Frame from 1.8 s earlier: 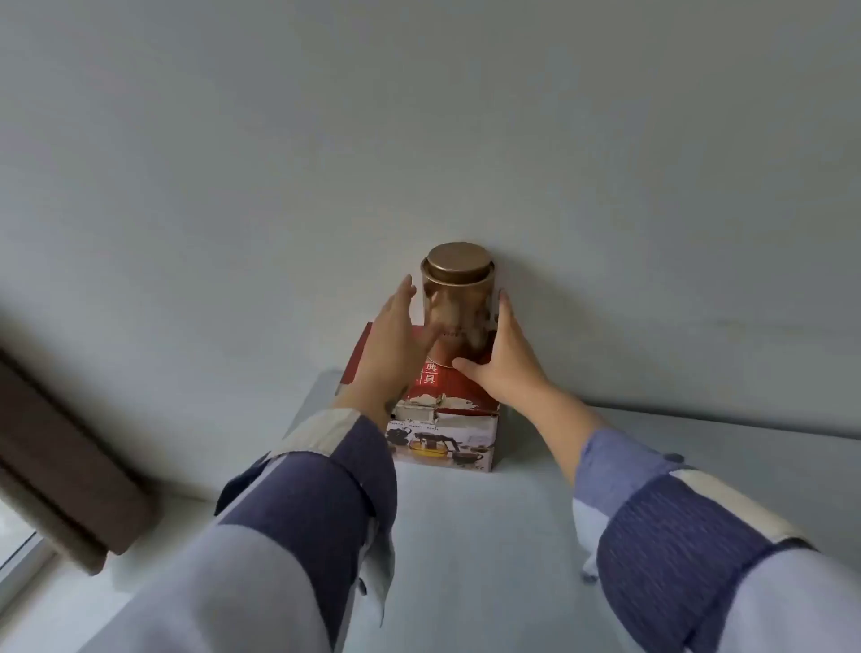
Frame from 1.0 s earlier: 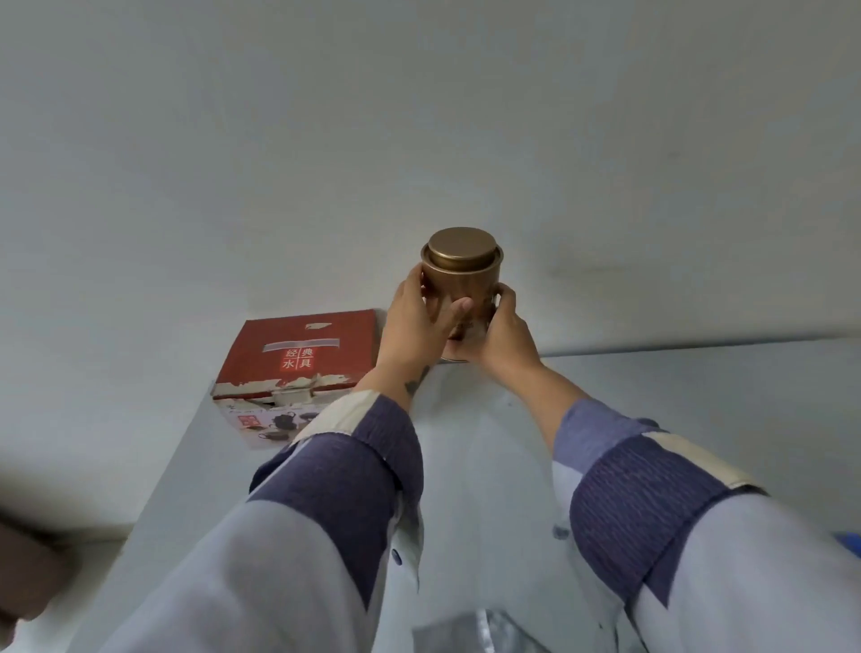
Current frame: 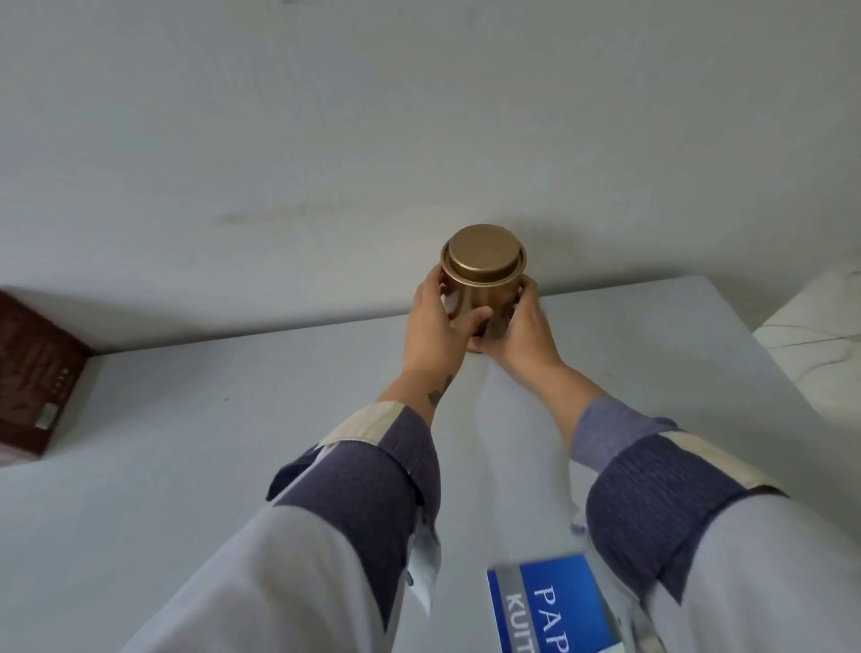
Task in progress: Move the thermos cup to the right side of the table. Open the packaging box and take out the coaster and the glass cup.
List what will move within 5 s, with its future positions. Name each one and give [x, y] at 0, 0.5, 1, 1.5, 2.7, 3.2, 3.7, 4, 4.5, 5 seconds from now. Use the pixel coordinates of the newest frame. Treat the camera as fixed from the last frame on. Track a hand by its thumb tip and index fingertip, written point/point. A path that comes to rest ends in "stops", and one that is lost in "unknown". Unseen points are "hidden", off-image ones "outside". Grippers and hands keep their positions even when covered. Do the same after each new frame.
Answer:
red cardboard packaging box: [36, 377] [36, 377] [36, 377] [36, 377] outside outside outside outside outside outside
left hand: [488, 310]/[450, 265] [487, 305]/[430, 256] [231, 389]/[231, 301] outside outside outside outside outside outside outside
right hand: [462, 341]/[503, 281] [482, 337]/[529, 272] [353, 390]/[376, 318] outside outside outside outside outside outside outside

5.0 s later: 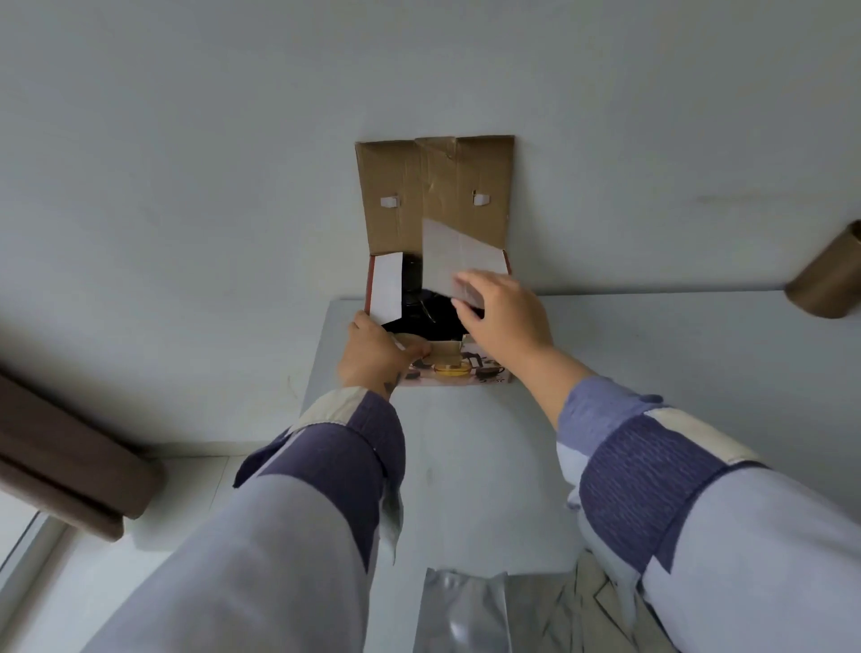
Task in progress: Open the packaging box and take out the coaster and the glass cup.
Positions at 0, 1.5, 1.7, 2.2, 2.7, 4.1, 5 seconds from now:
round bamboo coaster stack: hidden [475, 277] [471, 278] [467, 275] [504, 276] [717, 296] [727, 299]
left hand: [428, 343]/[375, 319] [426, 314]/[374, 314] [447, 352]/[368, 310] [440, 350]/[366, 312] [417, 345]/[347, 311] [689, 397]/[660, 364] [493, 303]/[487, 276]
right hand: [456, 293]/[457, 265] [515, 305]/[518, 293] [470, 276]/[492, 253] [450, 295]/[470, 264] [485, 301]/[513, 256] [697, 311]/[715, 292] [558, 314]/[539, 306]

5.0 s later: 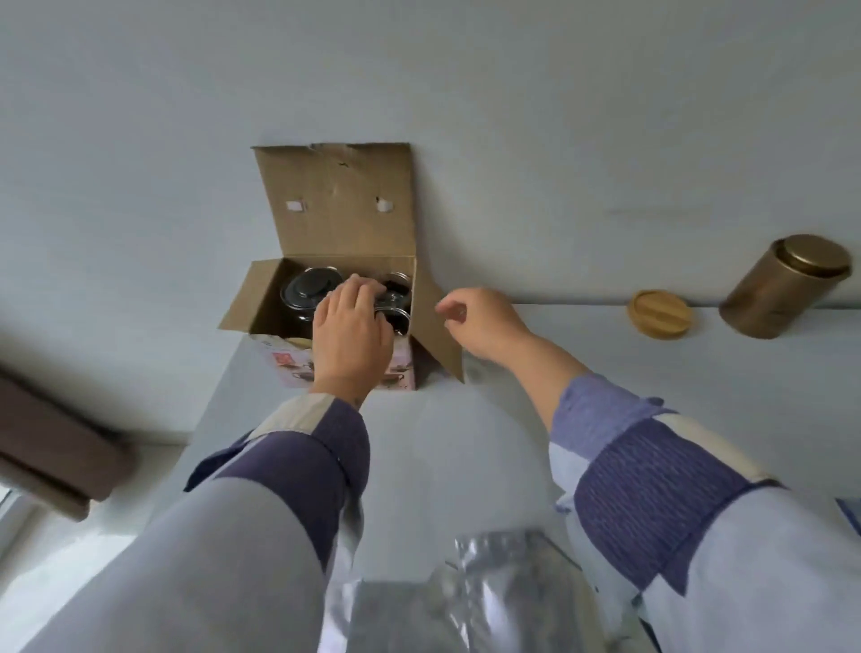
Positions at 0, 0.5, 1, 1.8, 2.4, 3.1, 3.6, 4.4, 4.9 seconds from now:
round bamboo coaster stack: hidden hidden hidden [289, 306] [536, 337] [586, 321] [578, 311] stops
left hand: [379, 310]/[379, 283] [260, 330]/[261, 297] [260, 334]/[259, 298] [263, 309]/[264, 288] [489, 317]/[506, 298] [537, 396]/[532, 367] [532, 394]/[530, 368] [530, 395]/[530, 368] [397, 311]/[404, 283]
right hand: [450, 323]/[437, 314] [292, 332]/[277, 328] [293, 339]/[276, 339] [298, 291]/[285, 275] [507, 324]/[515, 333] [566, 337]/[587, 318] [553, 325]/[574, 308] [576, 352]/[592, 300] [446, 306]/[438, 297]

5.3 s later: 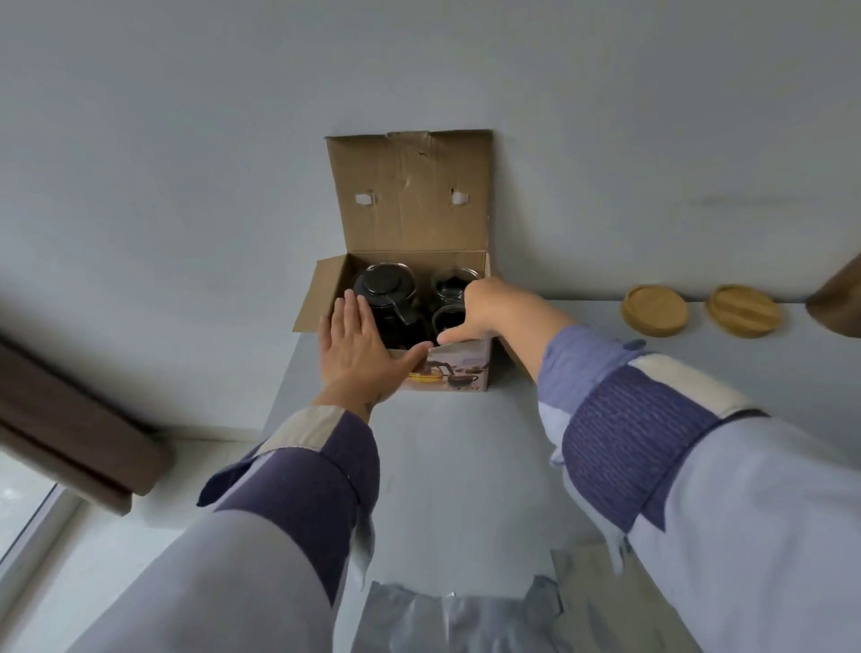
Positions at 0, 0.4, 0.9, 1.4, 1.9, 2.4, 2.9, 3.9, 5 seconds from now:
glass cup with black handle: [451, 320] [447, 322] [464, 281] [612, 359] [712, 418] [712, 415] stops
glass cup with black handle: hidden hidden [455, 337] hidden hidden hidden hidden hidden [480, 290]
left hand: [427, 340]/[359, 292] [429, 344]/[359, 291] [431, 343]/[358, 292] [502, 343]/[502, 298] [610, 473]/[568, 412] [606, 471]/[565, 411] [514, 342]/[520, 310] [422, 341]/[352, 288] [426, 338]/[352, 288]
right hand: [437, 338]/[477, 322] [433, 342]/[470, 304] [442, 296]/[491, 249] [588, 367]/[637, 325] [687, 427]/[732, 396] [682, 421]/[741, 383] [583, 334]/[586, 307] [446, 333]/[458, 336] [450, 288]/[500, 262]

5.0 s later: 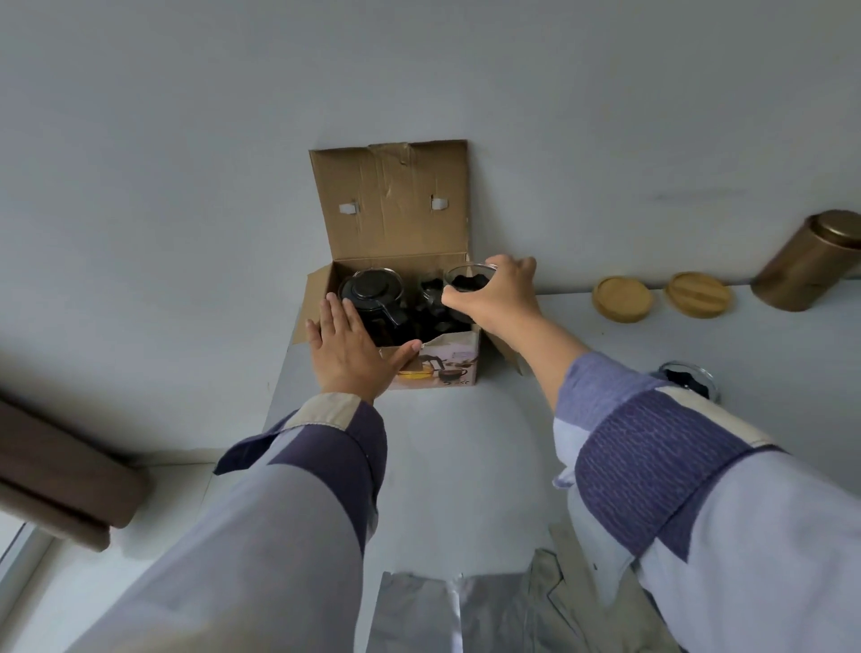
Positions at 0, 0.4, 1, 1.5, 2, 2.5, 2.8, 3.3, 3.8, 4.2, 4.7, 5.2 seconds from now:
glass cup with black handle: [470, 289] [505, 315] [689, 457] [697, 466] [688, 474] stops
glass cup with black handle: [435, 292] [435, 292] [435, 292] [435, 292] [435, 292] [435, 292] [435, 292] [434, 295] [464, 268] [596, 302] [767, 370] [782, 386]
left hand: [420, 339]/[343, 296] [413, 338]/[366, 300] [608, 484]/[565, 430] [599, 489]/[558, 427] [578, 444]/[557, 418] [406, 307]/[391, 280] [396, 309]/[375, 280] [398, 312]/[375, 280] [399, 311]/[377, 282] [506, 308]/[491, 273] [626, 438]/[593, 394] [621, 441]/[589, 399]
right hand: [441, 289]/[485, 263] [480, 318]/[520, 287] [673, 471]/[718, 439] [684, 483]/[738, 445] [673, 417]/[680, 380] [470, 313]/[471, 283] [433, 315]/[451, 276] [423, 313]/[451, 275] [443, 292]/[479, 242] [570, 319]/[617, 272] [737, 383]/[786, 345] [747, 399]/[797, 366]

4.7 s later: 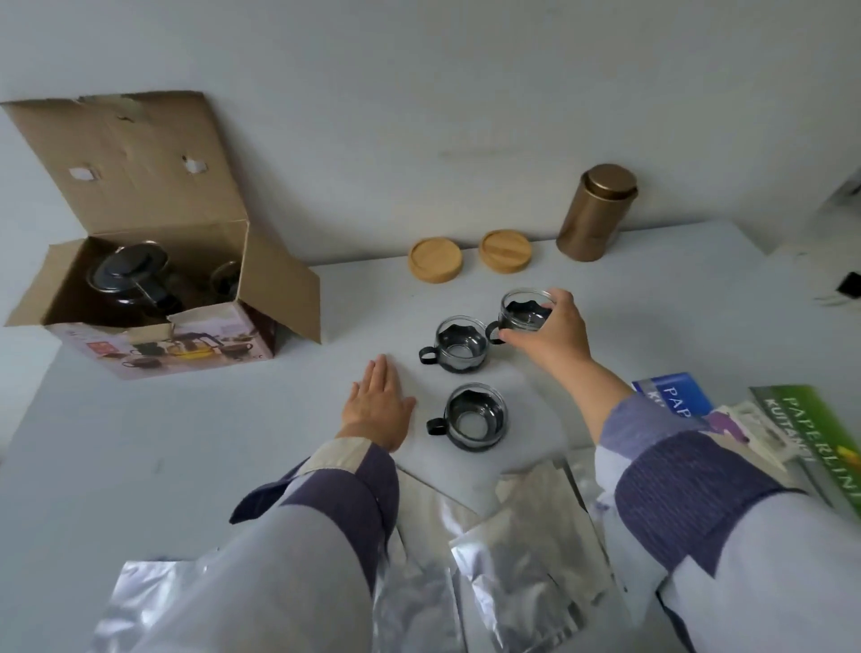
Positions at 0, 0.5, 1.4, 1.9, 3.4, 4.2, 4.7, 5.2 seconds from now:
glass cup with black handle: [526, 316] [551, 330] stops
glass cup with black handle: [226, 280] [226, 280] [226, 280] [226, 280] [202, 243] [424, 306] [580, 387] [577, 405]
left hand: [411, 393]/[388, 354] [413, 396]/[388, 359] [316, 341]/[329, 317] [158, 295]/[128, 258] [157, 304]/[126, 263] [353, 388]/[346, 343] [428, 446]/[403, 399] [429, 446]/[404, 401]
right hand: [497, 330]/[544, 292] [522, 344]/[568, 310] [433, 321]/[434, 286] [210, 276]/[201, 253] [180, 272]/[219, 212] [384, 313]/[444, 271] [543, 396]/[591, 361] [549, 418]/[595, 379]

